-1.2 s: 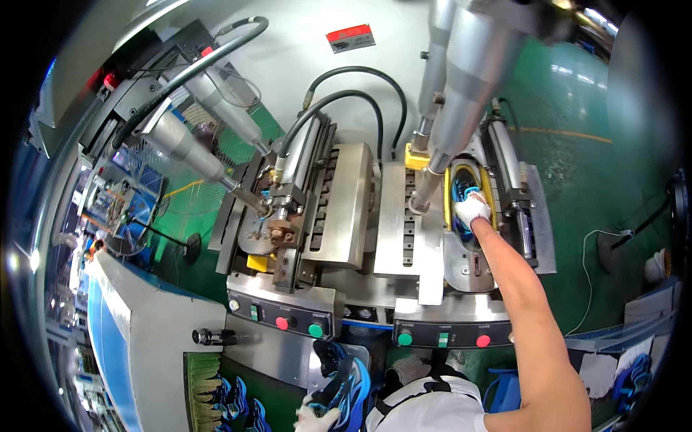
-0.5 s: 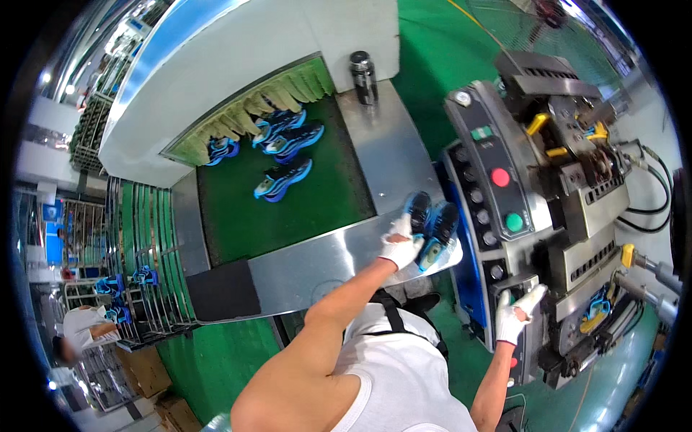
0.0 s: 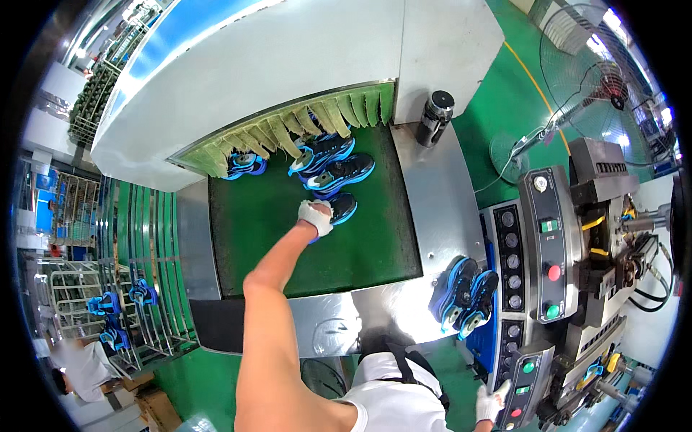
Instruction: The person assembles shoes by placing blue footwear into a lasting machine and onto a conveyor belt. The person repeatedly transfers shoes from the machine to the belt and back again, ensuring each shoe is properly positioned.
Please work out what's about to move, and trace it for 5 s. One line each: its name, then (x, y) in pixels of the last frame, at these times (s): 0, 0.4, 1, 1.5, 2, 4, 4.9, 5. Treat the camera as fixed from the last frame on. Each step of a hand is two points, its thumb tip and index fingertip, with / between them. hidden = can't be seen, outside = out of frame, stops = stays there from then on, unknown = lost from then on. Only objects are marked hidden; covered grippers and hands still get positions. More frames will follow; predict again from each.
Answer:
black and blue sneaker: (333, 213) (425, 286) (571, 364) (572, 359) (582, 357) (597, 220) (612, 217) (612, 217)
black and blue sneaker: (625, 229) (625, 229) (625, 229) (625, 229) (625, 229) (390, 282) (371, 264) (369, 263)
left hand: (332, 227)/(325, 211) (409, 297)/(407, 267) (536, 304)/(558, 266) (570, 287)/(590, 268) (593, 236)/(602, 229) (398, 306)/(373, 283) (369, 285)/(355, 266) (371, 282)/(356, 266)
right hand: (483, 391)/(511, 381) (472, 346)/(466, 334) (544, 386)/(549, 372) (545, 383)/(550, 351) (554, 379)/(557, 357) (600, 200)/(593, 201) (442, 291)/(469, 283) (446, 291)/(469, 285)

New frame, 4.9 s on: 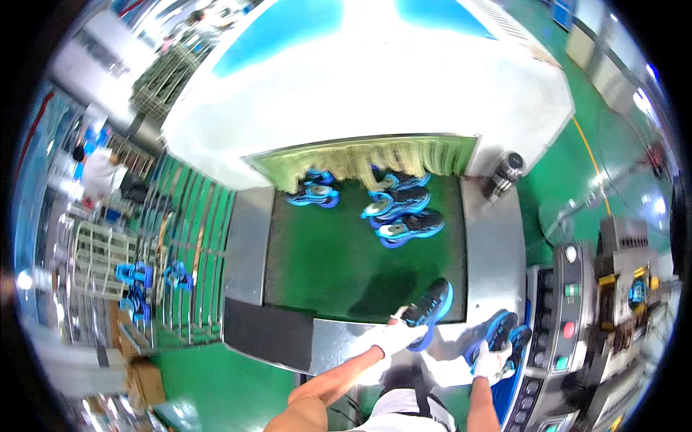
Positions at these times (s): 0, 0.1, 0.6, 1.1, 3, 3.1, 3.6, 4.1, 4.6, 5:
black and blue sneaker: (597, 416) (597, 416) (597, 416) (597, 416) (597, 416) (597, 416) (597, 416) (585, 394) (580, 391) (490, 400)
black and blue sneaker: (492, 337) (492, 339) outside outside hidden hidden hidden hidden hidden hidden
black and blue sneaker: (428, 311) (430, 311) outside hidden hidden hidden hidden hidden hidden hidden
black and blue sneaker: (314, 197) (314, 197) hidden hidden (273, 220) (291, 259) (481, 430) outside outside (587, 412)
left hand: (424, 331)/(412, 311) (426, 328)/(414, 310) outside/(462, 416) unknown
right hand: (485, 346)/(511, 341) (489, 346)/(510, 343) outside outside (466, 424)/(484, 415) (441, 400)/(457, 387) (463, 431)/(490, 414) outside outside (595, 414)/(593, 417)

